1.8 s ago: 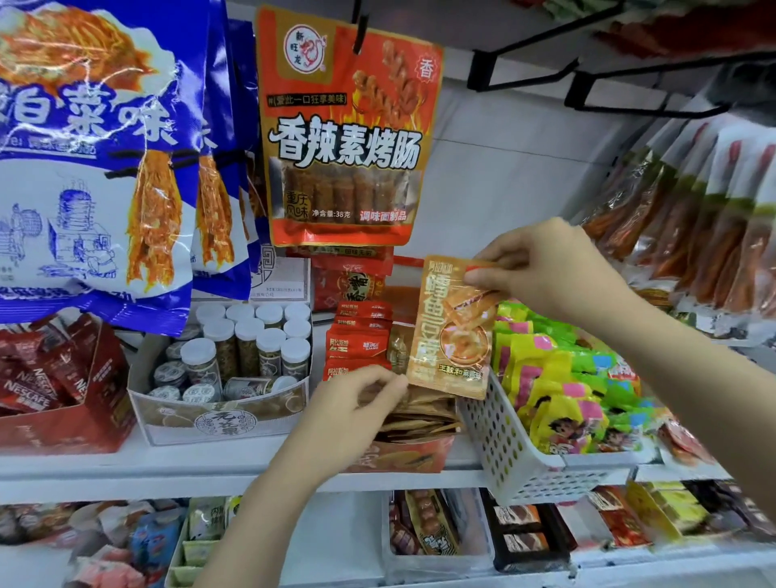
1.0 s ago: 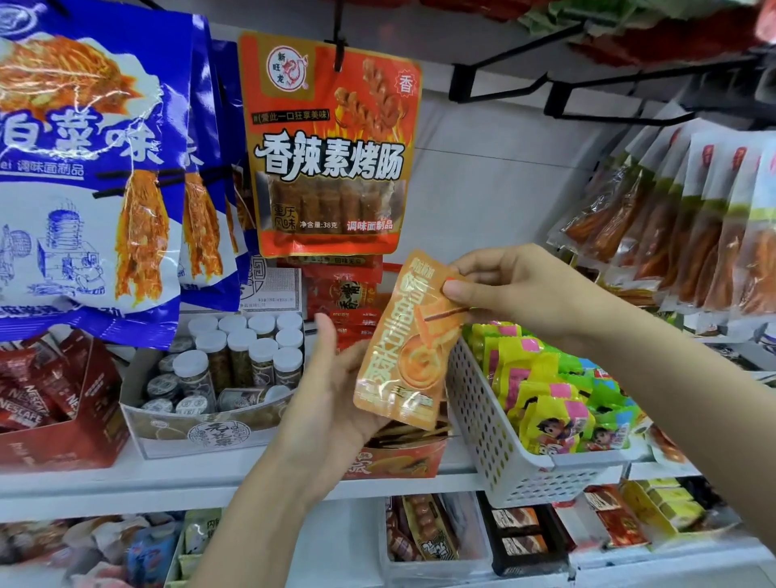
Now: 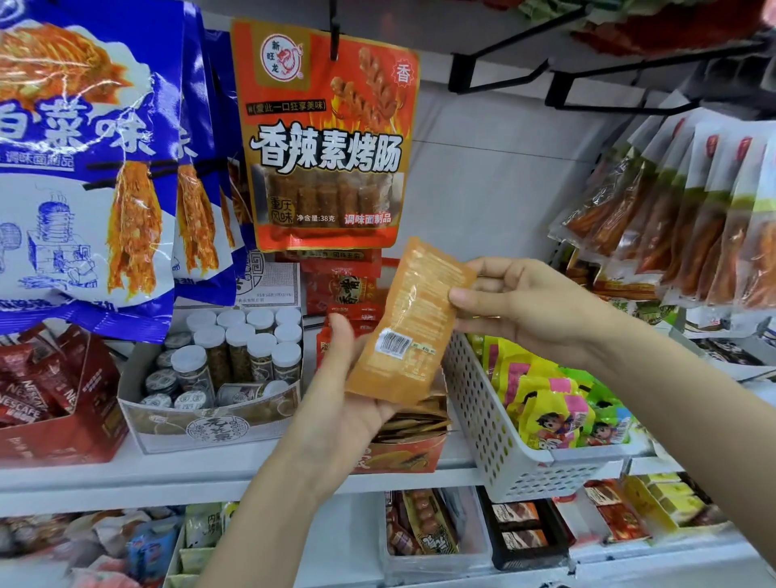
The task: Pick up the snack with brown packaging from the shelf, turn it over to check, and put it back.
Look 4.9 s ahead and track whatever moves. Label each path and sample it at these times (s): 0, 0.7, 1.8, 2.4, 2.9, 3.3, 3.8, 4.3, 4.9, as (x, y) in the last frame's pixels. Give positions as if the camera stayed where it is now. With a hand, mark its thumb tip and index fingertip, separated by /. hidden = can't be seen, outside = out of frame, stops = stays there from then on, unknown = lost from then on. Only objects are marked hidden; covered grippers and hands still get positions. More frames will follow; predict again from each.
brown snack packet: (410, 323) (417, 338) (406, 362) hidden hidden hidden hidden hidden hidden
brown snack packet: hidden hidden hidden (402, 356) (405, 355) (433, 306) (410, 343) (415, 335) (401, 343)
left hand: (354, 312)/(411, 324) (395, 355)/(383, 338) (409, 399)/(417, 380) (400, 401)/(412, 391) (396, 402)/(411, 392) (400, 400)/(410, 389) (387, 360)/(393, 351) (394, 350)/(433, 359) (390, 354)/(387, 358)
right hand: (452, 300)/(439, 287) (447, 315)/(441, 304) (428, 350)/(408, 346) (424, 344)/(415, 329) (423, 346)/(415, 334) (462, 264)/(456, 264) (434, 303)/(428, 296) (440, 303)/(419, 295) (438, 313)/(436, 317)

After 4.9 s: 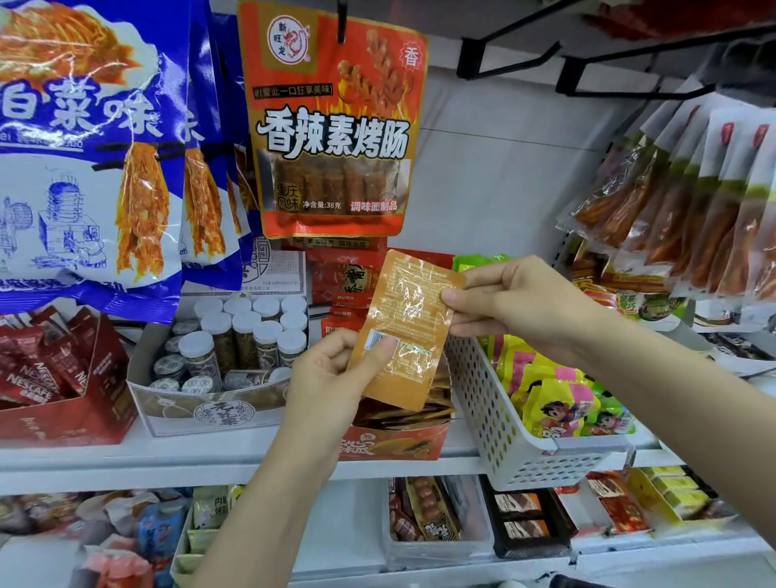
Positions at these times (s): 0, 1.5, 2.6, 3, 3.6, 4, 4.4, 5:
brown snack packet: (406, 330) (416, 348) hidden hidden hidden hidden hidden hidden
brown snack packet: hidden hidden (405, 340) (447, 305) (430, 318) (422, 330) (411, 336) (420, 324)
left hand: (395, 340)/(391, 345) (428, 401)/(420, 375) (427, 407)/(418, 372) (429, 399)/(419, 366) (398, 346)/(408, 336) (348, 302)/(420, 319) (389, 339)/(381, 321) (366, 303)/(415, 314)
right hand: (443, 300)/(441, 305) (434, 337)/(414, 332) (415, 340)/(412, 332) (450, 273)/(455, 258) (452, 266)/(444, 266) (451, 270)/(430, 268) (454, 250)/(427, 269) (464, 276)/(438, 271)

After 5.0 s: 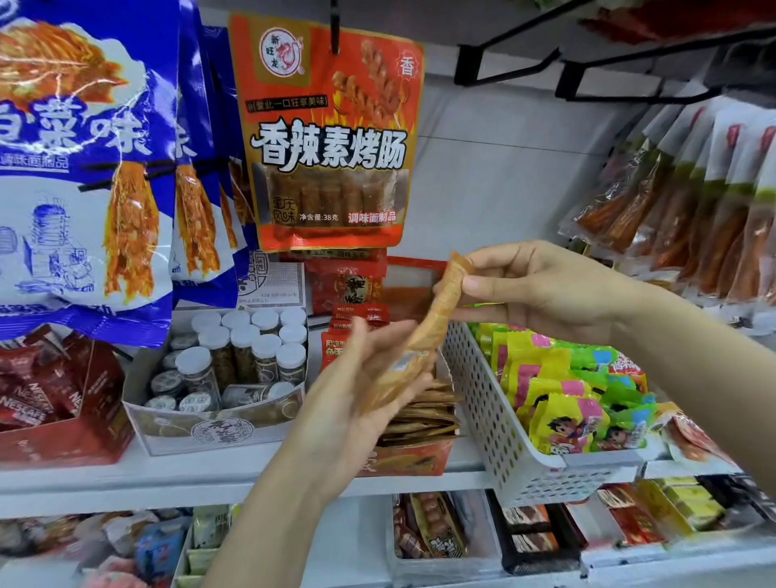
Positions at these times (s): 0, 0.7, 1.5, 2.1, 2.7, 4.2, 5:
brown snack packet: (421, 339) (447, 280) (408, 354) hidden hidden hidden hidden
brown snack packet: hidden hidden hidden (409, 343) (410, 345) (418, 350) (430, 345)
left hand: (364, 319)/(415, 328) (401, 359)/(395, 333) (429, 398)/(422, 356) (426, 399)/(429, 369) (425, 398)/(426, 374) (399, 355)/(402, 349) (406, 353)/(407, 342)
right hand: (466, 290)/(439, 284) (469, 264)/(462, 256) (462, 348)/(425, 368) (428, 329)/(418, 318) (422, 337)/(421, 322) (448, 260)/(412, 268) (456, 257)/(422, 278)

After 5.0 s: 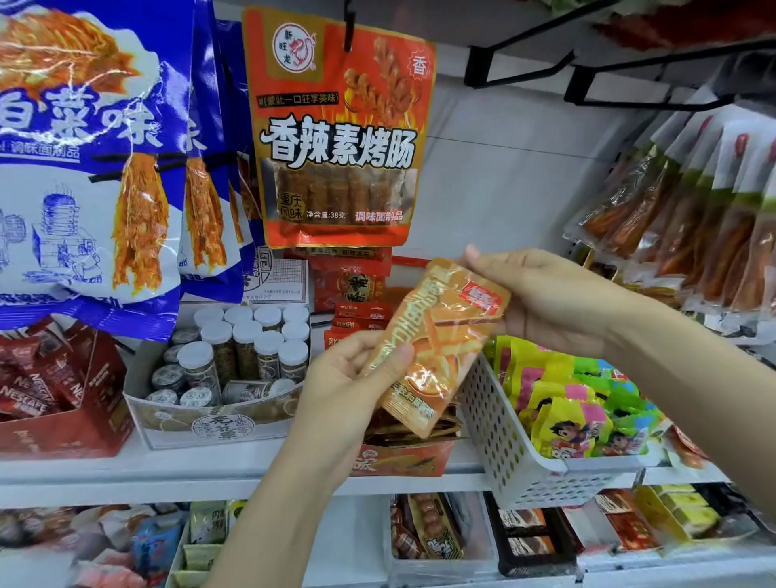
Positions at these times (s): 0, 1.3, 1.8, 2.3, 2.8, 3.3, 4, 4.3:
brown snack packet: (435, 346) (411, 352) hidden hidden hidden hidden hidden hidden
brown snack packet: hidden hidden (406, 341) (408, 342) (413, 331) (463, 297) (437, 320) (436, 320)
left hand: (411, 353)/(412, 342) (434, 406)/(421, 397) (427, 410)/(420, 400) (424, 411)/(418, 400) (423, 412)/(418, 405) (422, 394)/(411, 370) (391, 344)/(412, 345) (414, 348)/(446, 346)
right hand: (463, 259)/(429, 279) (449, 339)/(417, 357) (423, 341)/(420, 323) (428, 323)/(418, 308) (425, 310)/(422, 300) (482, 267)/(480, 263) (460, 267)/(452, 265) (450, 279)/(435, 276)

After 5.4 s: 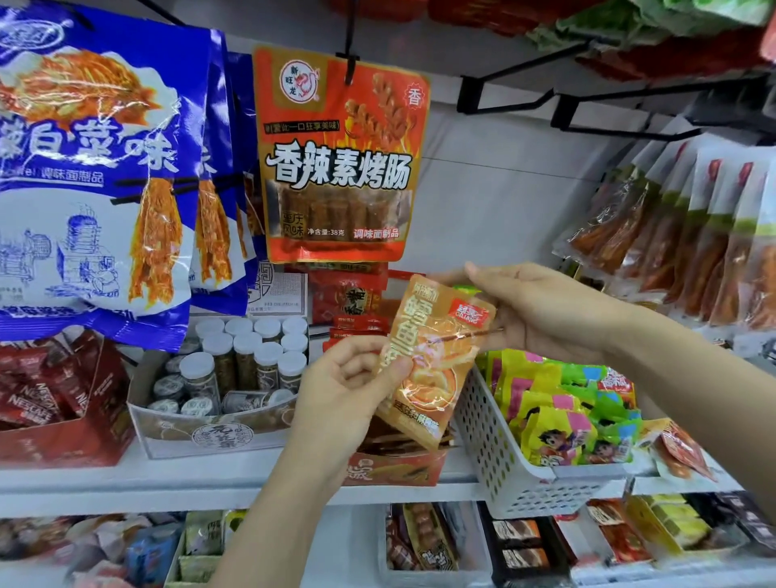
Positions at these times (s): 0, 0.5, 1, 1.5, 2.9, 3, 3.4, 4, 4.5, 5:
brown snack packet: (430, 359) (432, 299) (419, 334) (415, 356) hidden hidden hidden hidden hidden hidden
left hand: (410, 362)/(400, 343) (397, 387)/(395, 365) (403, 378)/(412, 373) (408, 363)/(415, 352) (411, 366)/(431, 331) (391, 348)/(401, 315) (399, 347)/(409, 333) (388, 308)/(398, 298) (376, 412)/(361, 383) (393, 403)/(396, 353)
right hand: (459, 275)/(426, 294) (434, 284)/(428, 280) (429, 318)/(416, 312) (420, 338)/(410, 335) (411, 403)/(455, 346) (397, 389)/(462, 335) (411, 392)/(441, 350) (408, 391)/(449, 340) (405, 416)/(452, 343) (415, 400)/(434, 347)

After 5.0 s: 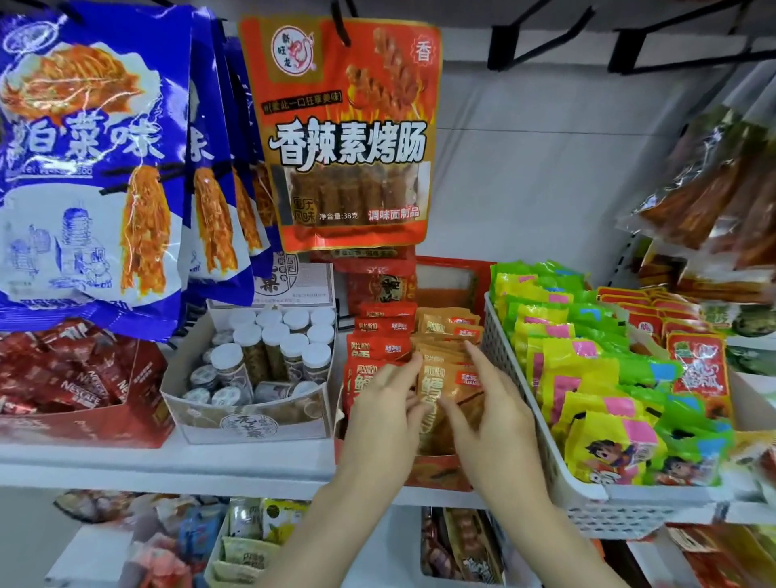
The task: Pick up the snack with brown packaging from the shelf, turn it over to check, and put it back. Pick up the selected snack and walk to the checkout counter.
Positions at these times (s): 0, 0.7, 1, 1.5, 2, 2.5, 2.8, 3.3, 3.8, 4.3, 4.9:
white plastic basket of green and yellow snacks: (594, 422) (594, 422) (594, 422) (594, 422) (594, 422) (594, 422) (594, 422) (594, 422) (594, 422) (594, 422) (581, 397)
left hand: (420, 399)/(423, 345) (375, 387)/(388, 348) (378, 390)/(384, 338) (386, 381)/(379, 331) (360, 375)/(354, 363) (348, 370)/(361, 323) (393, 369)/(369, 319) (396, 378)/(377, 320) (341, 477)/(387, 414) (620, 513)/(606, 401) (569, 451)/(537, 371)
right hand: (445, 397)/(465, 338) (412, 337)/(441, 306) (411, 351)/(437, 322) (384, 334)/(380, 302) (373, 347)/(372, 328) (380, 321)/(381, 316) (393, 319)/(381, 293) (440, 315)/(452, 294) (474, 458)/(435, 394) (647, 520)/(693, 392) (607, 467)/(658, 374)

